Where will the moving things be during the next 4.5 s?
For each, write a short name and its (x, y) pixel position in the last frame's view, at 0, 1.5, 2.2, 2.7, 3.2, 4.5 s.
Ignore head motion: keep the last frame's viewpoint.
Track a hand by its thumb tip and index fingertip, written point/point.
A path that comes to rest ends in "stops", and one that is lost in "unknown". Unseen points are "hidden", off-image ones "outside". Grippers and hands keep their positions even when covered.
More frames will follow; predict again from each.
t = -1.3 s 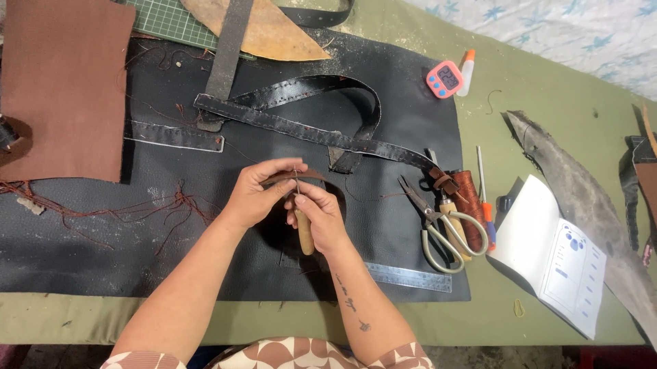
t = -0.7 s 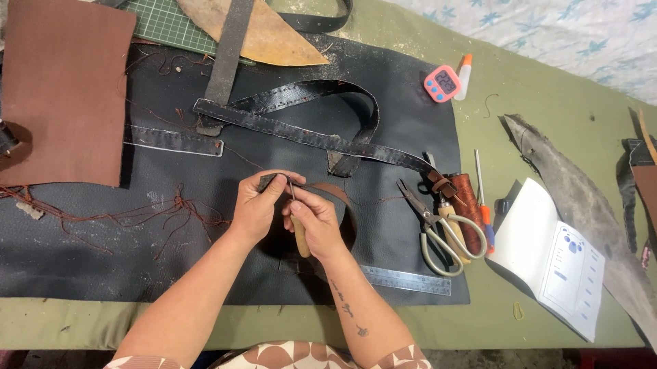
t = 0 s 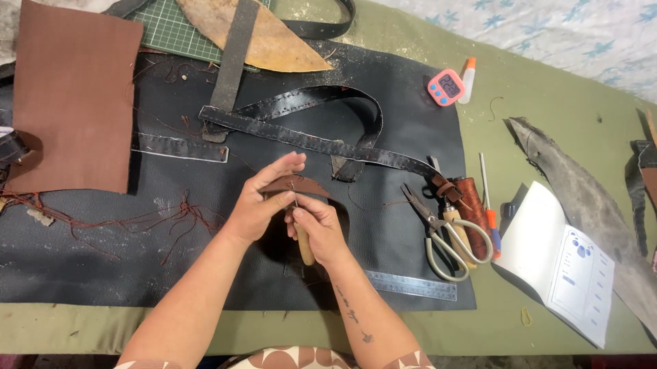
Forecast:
wooden-handled awl: (301, 225) (296, 227) (294, 203) (292, 224) (293, 222) (320, 218)
brown leather strap: (303, 186) (317, 199) (306, 195) (305, 194) (309, 195) (313, 187)
left hand: (298, 191)/(297, 157) (284, 182)/(297, 188) (280, 172)/(287, 175) (274, 166)/(280, 173) (276, 165)/(282, 172) (305, 186)/(312, 182)
right hand: (296, 210)/(289, 192) (292, 216)/(286, 196) (290, 206)/(289, 186) (286, 205)/(274, 189) (288, 206)/(278, 189) (309, 190)/(307, 195)

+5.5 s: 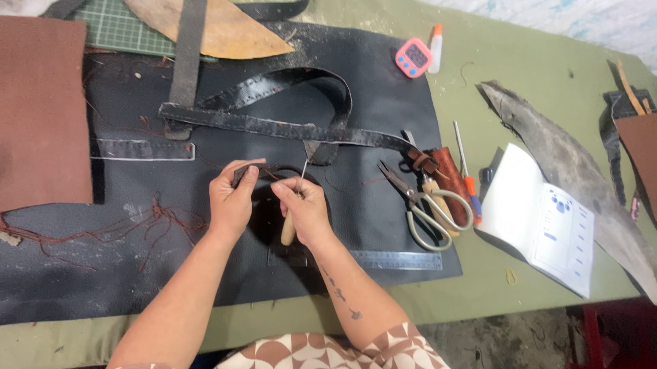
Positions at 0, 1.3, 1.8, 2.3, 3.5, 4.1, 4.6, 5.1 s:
wooden-handled awl: (295, 205) (286, 204) (343, 194) (483, 265) (483, 268) (311, 202) (316, 206) (326, 197)
brown leather strap: (284, 172) (289, 168) (300, 172) (282, 167) (155, 123) (268, 160) (257, 179) (253, 195)
thin reddish-brown stitching thread: (349, 191) (337, 189) (285, 165) (344, 198) (301, 200) (335, 187) stops
left hand: (253, 165)/(262, 163) (257, 167)/(265, 166) (240, 157)/(249, 158) (228, 158)/(236, 156) (162, 151)/(161, 153) (271, 179)/(273, 167) (281, 189)/(278, 186) (275, 192)/(273, 196)
right hand: (275, 186)/(275, 190) (274, 191)/(270, 179) (342, 173)/(341, 157) (483, 237)/(481, 231) (475, 235)/(493, 223) (288, 193)/(293, 170) (296, 194)/(294, 187) (309, 184)/(310, 183)

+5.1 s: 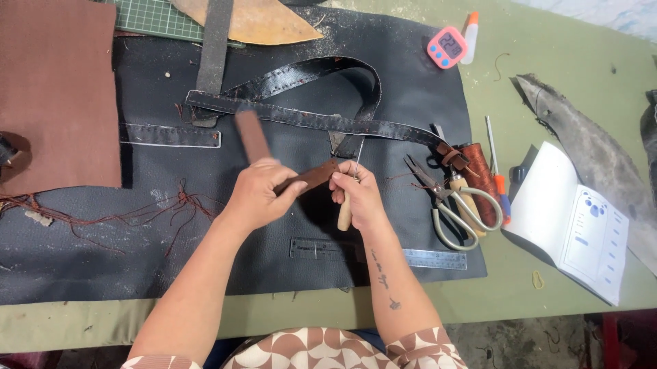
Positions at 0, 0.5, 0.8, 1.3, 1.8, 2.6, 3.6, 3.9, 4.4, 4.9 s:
wooden-handled awl: (350, 190) (331, 180) (303, 189) (301, 191) (300, 191) (299, 189) (304, 200) (303, 188) (307, 202) (307, 205)
brown leather strap: (277, 184) (262, 165) (266, 170) (269, 172) (269, 174) (268, 170) (269, 174) (271, 173) (273, 176) (274, 178)
left hand: (301, 183)/(298, 186) (278, 160)/(276, 151) (270, 157)/(274, 151) (274, 159)/(281, 154) (276, 159)/(283, 155) (277, 157)/(281, 154) (273, 158)/(280, 153) (278, 160)/(286, 154) stops
right hand: (333, 175)/(334, 174) (320, 184)/(322, 158) (300, 195)/(295, 166) (298, 198)/(292, 172) (298, 197)/(291, 171) (295, 197)/(294, 175) (302, 193)/(293, 176) stops

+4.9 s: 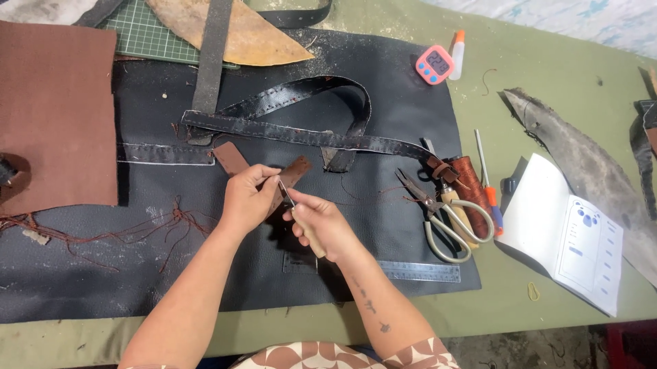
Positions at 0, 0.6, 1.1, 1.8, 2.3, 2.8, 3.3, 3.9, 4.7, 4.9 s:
wooden-handled awl: (300, 218) (300, 218) (295, 202) (297, 201) (280, 206) (278, 204) (282, 207) (289, 208) (290, 210) (295, 214)
brown leather strap: (267, 193) (267, 194) (261, 194) (260, 192) (247, 194) (246, 192) (251, 191) (257, 195) stops
left hand: (273, 176)/(280, 169) (272, 173)/(276, 169) (265, 174)/(268, 165) (272, 177)/(275, 166) (263, 178)/(258, 188) (262, 175)/(260, 182) (269, 176)/(263, 179) (281, 182)/(273, 187) (285, 186)/(277, 191) (280, 182)/(277, 185)
right hand: (296, 208)/(289, 192) (294, 208)/(286, 190) (300, 216)/(297, 196) (302, 208)/(295, 192) (287, 216)/(279, 196) (286, 216)/(278, 194) (287, 217)/(280, 196) (294, 214)/(286, 196) stops

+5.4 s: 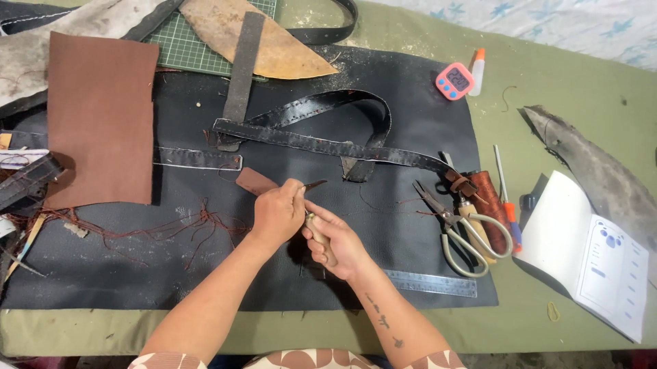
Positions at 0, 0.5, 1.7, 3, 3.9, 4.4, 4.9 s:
wooden-handled awl: (314, 228) (329, 199) (317, 209) (319, 215) (318, 214) (314, 216) (322, 205)
brown leather strap: (279, 198) (291, 196) (271, 205) (277, 222) (280, 235) (278, 239) (273, 225)
thin reddish-brown stitching thread: (390, 209) (390, 209) (390, 209) (374, 211) (385, 209) (391, 211) (384, 211)
left hand: (300, 191)/(298, 194) (308, 196)/(298, 173) (305, 202)/(301, 184) (293, 191)/(298, 191) (294, 214)/(311, 190) (288, 189)/(296, 186) (264, 177)/(271, 170)
right hand: (314, 220)/(304, 201) (326, 205)/(325, 184) (317, 214)/(307, 203) (313, 217)/(305, 211) (313, 216)/(304, 209) (311, 218)/(304, 201) (321, 208)/(315, 194)

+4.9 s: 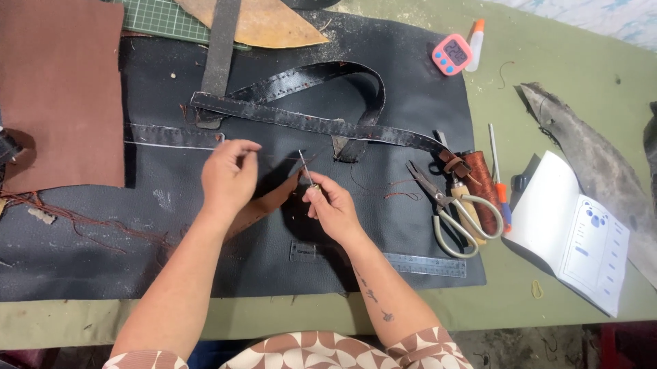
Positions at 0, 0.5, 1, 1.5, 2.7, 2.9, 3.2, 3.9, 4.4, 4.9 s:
wooden-handled awl: (313, 187) (307, 190) (302, 195) (302, 201) (300, 199) (302, 200) (303, 201) (308, 201) (326, 192) (344, 187)
brown leather strap: (262, 208) (242, 216) (237, 197) (233, 201) (231, 200) (230, 200) (229, 199) (233, 197) (248, 209) (253, 209)
left hand: (251, 157)/(258, 149) (297, 181)/(291, 161) (267, 170)/(276, 167) (284, 178)/(282, 169) (282, 171)/(287, 176) (281, 171)/(287, 175) (276, 168)/(281, 172) (263, 155)/(270, 158) (295, 176)/(302, 177) (304, 179)/(308, 187)
right hand: (312, 190)/(306, 175) (305, 195)/(300, 175) (296, 203)/(298, 180) (300, 203)/(295, 184) (302, 204)/(293, 182) (301, 207)/(296, 183) (304, 210)/(299, 187) (303, 209)/(301, 188) (303, 195)/(310, 184) (322, 186)/(322, 188)

